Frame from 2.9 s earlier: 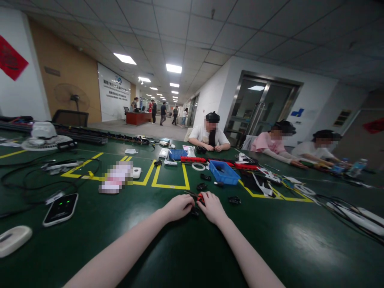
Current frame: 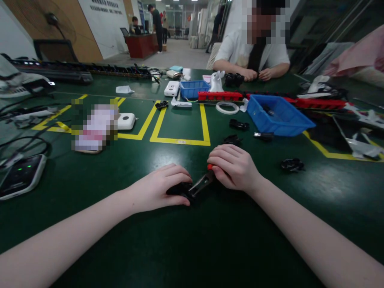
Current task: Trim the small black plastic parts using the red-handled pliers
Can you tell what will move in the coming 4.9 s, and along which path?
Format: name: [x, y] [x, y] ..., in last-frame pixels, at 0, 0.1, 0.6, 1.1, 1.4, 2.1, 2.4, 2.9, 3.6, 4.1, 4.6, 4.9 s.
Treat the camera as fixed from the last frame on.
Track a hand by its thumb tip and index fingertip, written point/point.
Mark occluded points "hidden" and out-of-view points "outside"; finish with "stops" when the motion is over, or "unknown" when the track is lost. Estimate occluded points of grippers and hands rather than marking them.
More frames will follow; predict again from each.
left hand: [189, 203]/[193, 186] [189, 201]/[193, 185] [188, 200]/[196, 182] [188, 200]/[194, 183] [188, 200]/[194, 183] [187, 197]/[194, 182] [185, 195]/[194, 182] [186, 196]/[193, 183] [190, 203]/[188, 188] [190, 204]/[185, 191] [190, 213]/[187, 187] [189, 214]/[187, 190]
right hand: [211, 166]/[207, 166] [212, 165]/[208, 166] [211, 164]/[209, 167] [210, 163]/[209, 164] [210, 163]/[208, 164] [214, 161]/[212, 165] [213, 162]/[212, 166] [209, 165]/[214, 167] [203, 182]/[208, 166] [205, 175]/[210, 169] stops

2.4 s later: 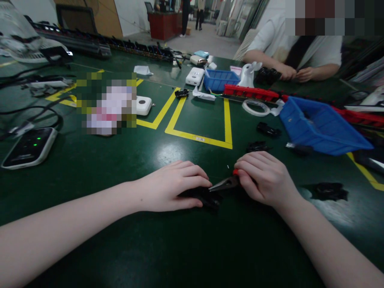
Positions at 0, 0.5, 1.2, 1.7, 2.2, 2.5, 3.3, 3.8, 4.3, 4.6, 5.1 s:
small black plastic part: [203, 197] [204, 197] [202, 200] [200, 204] [198, 206] [197, 206] [196, 206] [197, 206] [197, 203] [198, 203] [200, 204]
left hand: [201, 204]/[212, 190] [201, 204]/[211, 191] [207, 216]/[204, 196] [207, 217]/[202, 198] [205, 227]/[204, 194] [203, 228]/[203, 197] [203, 226]/[188, 197] [203, 227]/[194, 199] [202, 222]/[198, 195] stops
right hand: [238, 170]/[235, 174] [233, 172]/[236, 175] [223, 192]/[229, 173] [225, 183]/[231, 178] stops

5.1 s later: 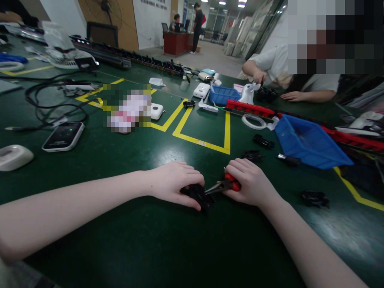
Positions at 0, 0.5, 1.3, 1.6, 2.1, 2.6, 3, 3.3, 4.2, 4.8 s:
left hand: [200, 210]/[199, 190] [201, 205]/[199, 190] [200, 203]/[200, 189] [201, 203]/[200, 190] [201, 203]/[202, 188] [200, 203]/[199, 190] [202, 203]/[203, 188] [201, 203]/[206, 187] [203, 199]/[205, 186] [202, 200]/[208, 186]

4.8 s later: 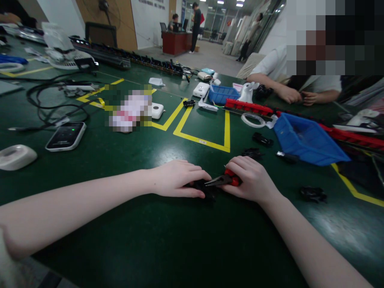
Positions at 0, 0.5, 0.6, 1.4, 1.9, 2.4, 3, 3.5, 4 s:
right hand: [218, 181]/[226, 174] [224, 175]/[226, 169] [226, 174]/[227, 169] stops

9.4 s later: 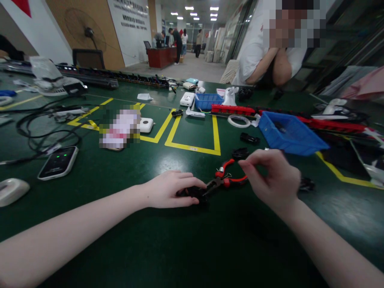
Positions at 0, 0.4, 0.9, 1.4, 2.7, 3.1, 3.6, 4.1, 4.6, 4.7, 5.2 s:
small black plastic part: [196, 193] [192, 186] [193, 185] [192, 183] [192, 183] stops
left hand: [198, 202]/[206, 189] [197, 192]/[203, 181] [196, 193]/[201, 181] [195, 190]/[198, 180] [194, 189]/[199, 180] [194, 189]/[200, 179] [194, 191]/[200, 181] [194, 191]/[201, 182] [194, 194]/[201, 184] [194, 194]/[201, 184] [192, 189]/[205, 181]
right hand: [239, 162]/[240, 162] [217, 179]/[214, 164] [218, 183]/[221, 173] [219, 178]/[222, 171] [218, 180]/[224, 169] [220, 176]/[226, 166] [218, 180]/[223, 171] [219, 181]/[223, 173] stops

